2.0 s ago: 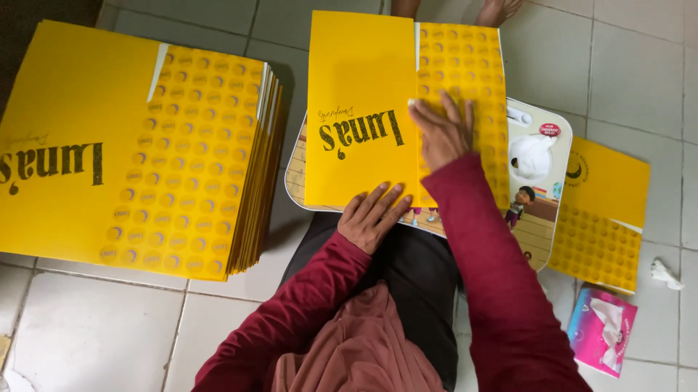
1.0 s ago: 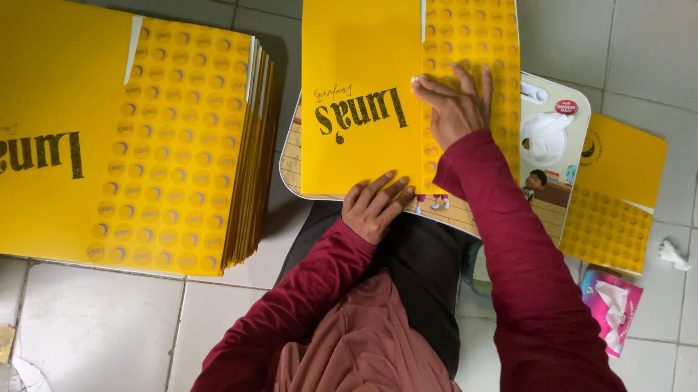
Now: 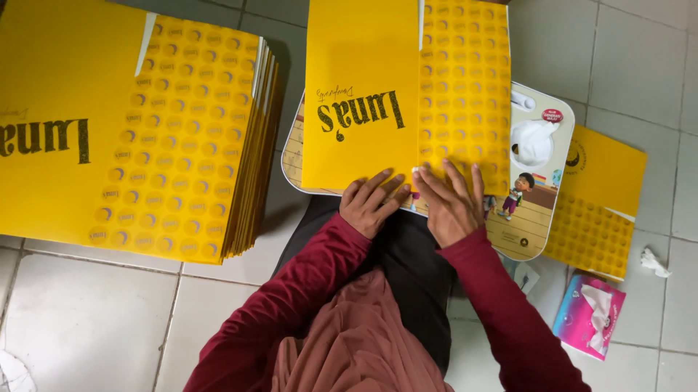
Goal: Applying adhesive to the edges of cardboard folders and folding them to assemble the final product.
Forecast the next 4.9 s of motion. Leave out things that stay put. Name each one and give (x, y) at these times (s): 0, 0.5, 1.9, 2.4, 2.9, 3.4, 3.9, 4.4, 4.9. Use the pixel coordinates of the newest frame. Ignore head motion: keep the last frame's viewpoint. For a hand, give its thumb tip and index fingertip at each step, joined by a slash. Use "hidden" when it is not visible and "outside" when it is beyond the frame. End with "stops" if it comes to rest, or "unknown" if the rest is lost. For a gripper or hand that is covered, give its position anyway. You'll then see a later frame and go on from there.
small white tissue wad: (416, 170) (414, 67) (415, 95) (422, 60) (419, 186) (417, 132) (418, 52) (415, 176) (416, 131)
right hand: (432, 193)/(418, 175) (429, 93)/(414, 73) (428, 119)/(414, 98) (440, 107)/(419, 64) (428, 209)/(418, 195) (430, 161)/(419, 138) (445, 90)/(417, 55) (425, 203)/(414, 183) (429, 161)/(416, 140)

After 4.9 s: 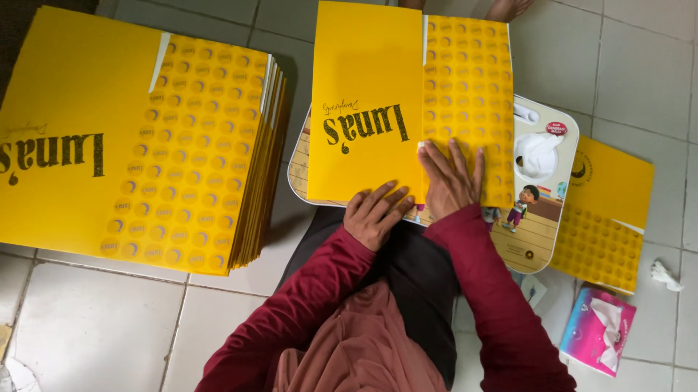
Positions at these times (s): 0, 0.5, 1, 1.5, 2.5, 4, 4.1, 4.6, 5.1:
small white tissue wad: (421, 145) (422, 69) (418, 184) (420, 150) (422, 167) (422, 124) (421, 168) (421, 154) (428, 53)
right hand: (435, 174)/(422, 154) (439, 108)/(421, 73) (433, 216)/(421, 191) (435, 177)/(422, 158) (430, 196)/(422, 172) (435, 162)/(422, 130) (433, 198)/(422, 175) (436, 177)/(422, 161) (453, 97)/(428, 54)

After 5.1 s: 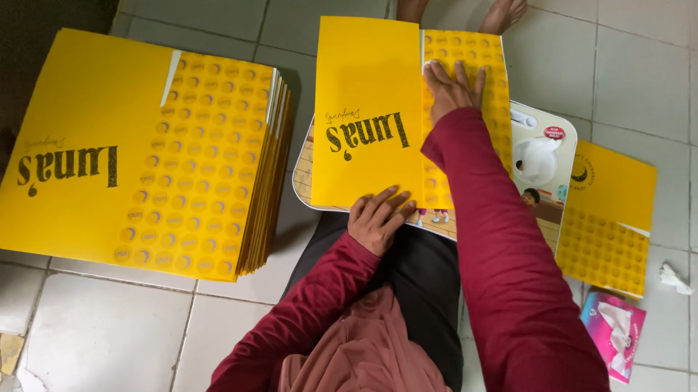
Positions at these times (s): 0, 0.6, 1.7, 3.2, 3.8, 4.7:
small white tissue wad: (426, 65) (428, 206) (418, 129) (547, 158) (546, 165) (533, 174)
left hand: (407, 211)/(413, 201) (407, 215)/(413, 209) (407, 217)/(415, 210) (407, 223)/(407, 212) (335, 192)/(338, 178) (330, 176)/(320, 158)
right hand: (452, 107)/(426, 67) (441, 233)/(427, 210) (429, 161)/(418, 133) (538, 172)/(556, 158) (546, 170)/(545, 155) (568, 167)/(576, 147)

